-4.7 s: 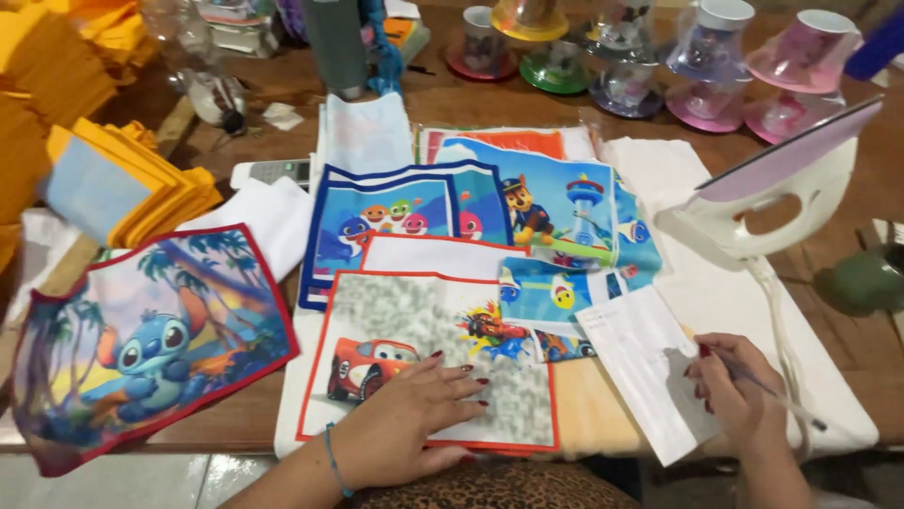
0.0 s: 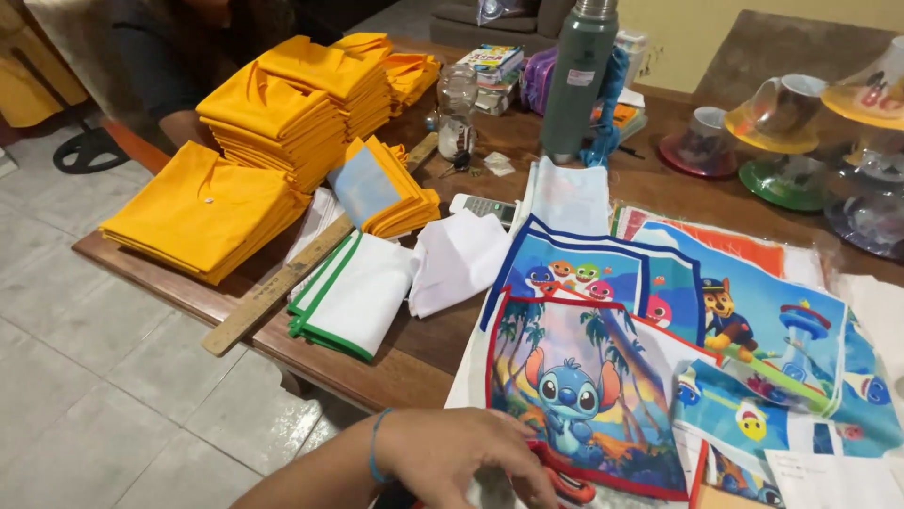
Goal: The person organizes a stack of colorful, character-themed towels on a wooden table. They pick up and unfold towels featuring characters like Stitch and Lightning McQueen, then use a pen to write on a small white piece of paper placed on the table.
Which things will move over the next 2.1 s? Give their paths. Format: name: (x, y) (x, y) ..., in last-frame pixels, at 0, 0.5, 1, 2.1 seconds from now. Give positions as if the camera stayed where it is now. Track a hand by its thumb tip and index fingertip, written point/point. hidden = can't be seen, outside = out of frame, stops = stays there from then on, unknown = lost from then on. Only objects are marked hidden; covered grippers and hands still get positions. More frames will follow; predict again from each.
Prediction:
Stitch towel with red border: (586, 393) (586, 393) (586, 393) (611, 398)
large folded Lightning McQueen towel: hidden (496, 474) (378, 279) (384, 279)
left hand: outside/(554, 504) (499, 411)/(500, 402) (344, 254)/(341, 265) (603, 328)/(594, 321)

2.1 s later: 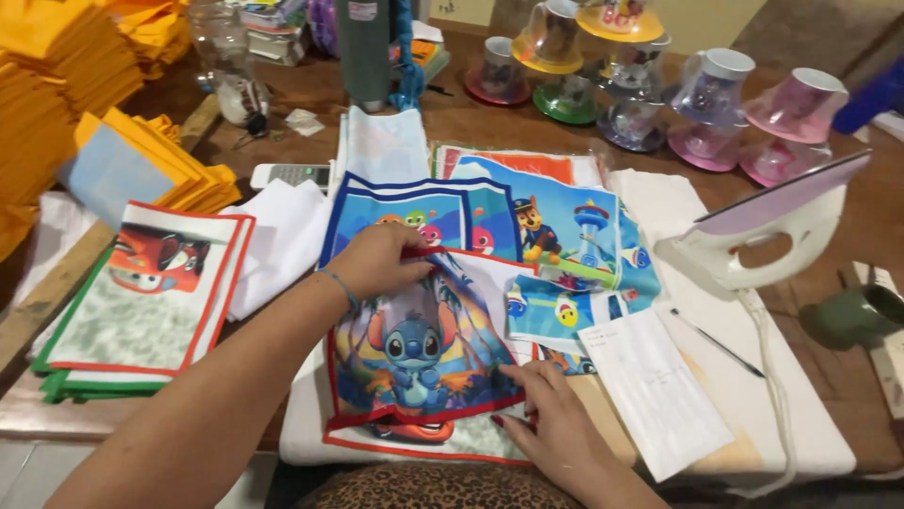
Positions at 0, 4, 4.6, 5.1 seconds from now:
Stitch towel with red border: (421, 344) (449, 485) (417, 376) (410, 365)
left hand: (429, 269)/(421, 265) outside/(336, 488) (309, 349)/(299, 335) (284, 346)/(306, 313)
right hand: (504, 416)/(500, 367) (583, 499)/(537, 455) (523, 346)/(536, 300) (514, 383)/(512, 329)

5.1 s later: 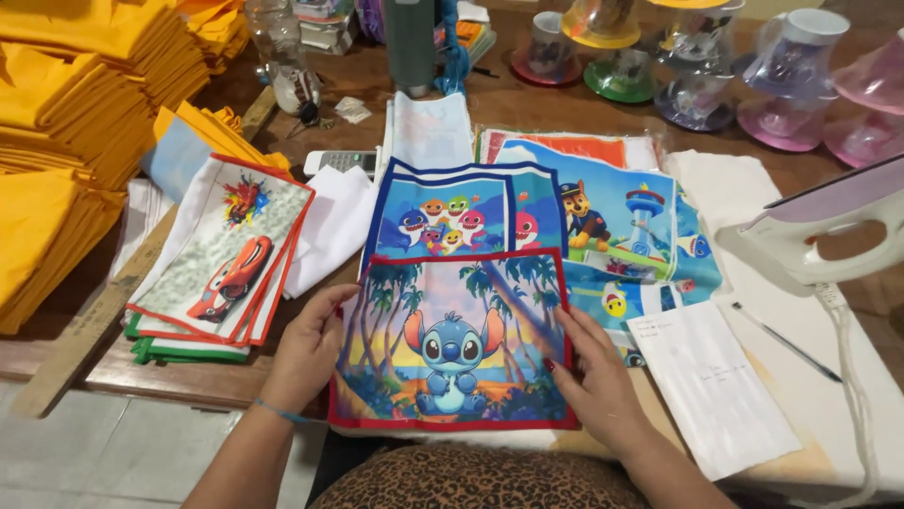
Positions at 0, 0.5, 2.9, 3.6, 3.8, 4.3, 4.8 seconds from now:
Stitch towel with red border: (452, 342) (446, 332) (433, 350) (452, 329) stops
left hand: (335, 319)/(355, 289) (339, 314)/(352, 271) (348, 378)/(335, 325) (378, 368)/(386, 321) (371, 383)/(378, 327) (364, 380)/(369, 327) (366, 380)/(370, 329)
right hand: (555, 366)/(555, 312) (548, 367)/(557, 308) (555, 319)/(563, 328) (539, 387)/(528, 360) (554, 390)/(543, 356) (572, 387)/(552, 361) (569, 386)/(552, 360)

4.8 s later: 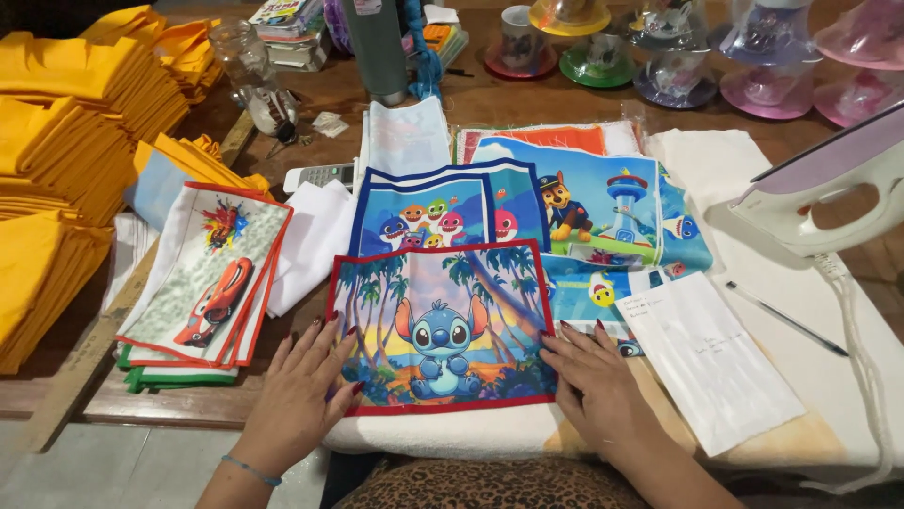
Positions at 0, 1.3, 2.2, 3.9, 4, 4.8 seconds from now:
left hand: (356, 388)/(356, 336) (358, 388)/(358, 335) (625, 448)/(638, 419) unknown
right hand: (558, 377)/(539, 352) (559, 377)/(542, 353) (560, 369)/(540, 352) (801, 354)/(796, 335) (809, 357)/(809, 338) (821, 343)/(817, 340)

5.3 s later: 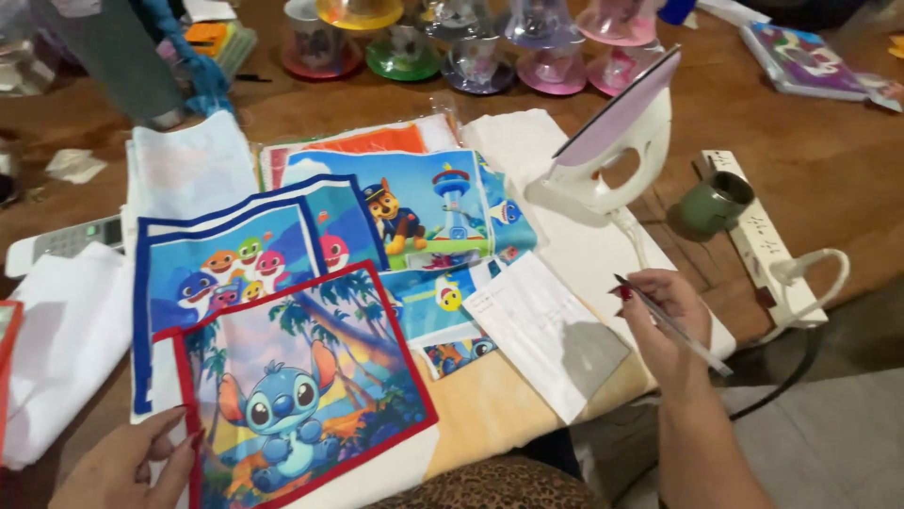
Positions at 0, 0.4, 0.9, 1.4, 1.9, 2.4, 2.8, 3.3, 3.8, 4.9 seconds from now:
ballpoint pen: (672, 325) (635, 328) (630, 330) (615, 332) (605, 336) stops
right hand: (628, 289)/(627, 279) (590, 314)/(585, 306) (583, 318)/(580, 313) (569, 326)/(566, 326) (561, 331)/(556, 329) stops

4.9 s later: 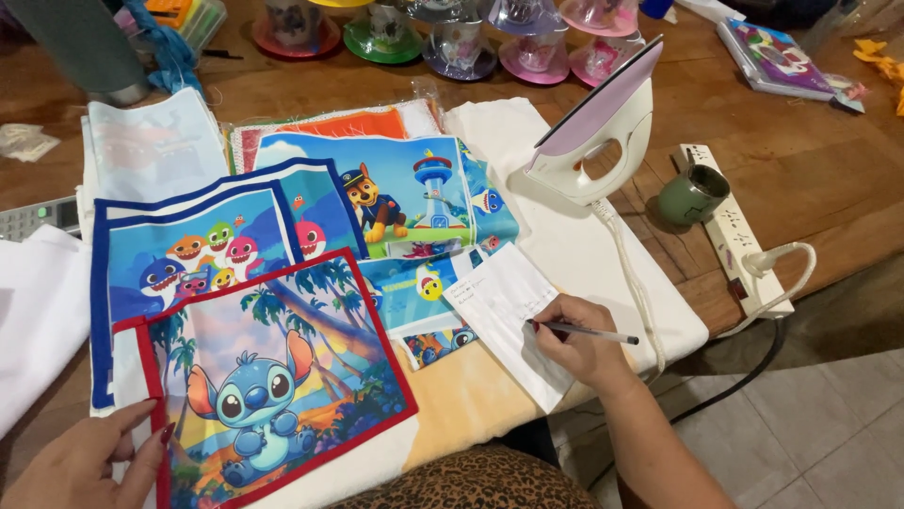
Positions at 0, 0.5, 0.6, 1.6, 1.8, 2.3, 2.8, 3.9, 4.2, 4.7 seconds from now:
ballpoint pen: (582, 331) (585, 330) (586, 330) (588, 335) (586, 336) (585, 336) (588, 335) (588, 332) (616, 319) (606, 320)
right hand: (542, 330)/(537, 328) (544, 327)/(542, 326) (545, 327)/(542, 326) (544, 334)/(541, 332) (545, 334)/(540, 332) (545, 335)/(540, 332) (545, 334)/(541, 331) (547, 331)/(544, 328) (567, 314)/(567, 317) (560, 320)/(561, 319)

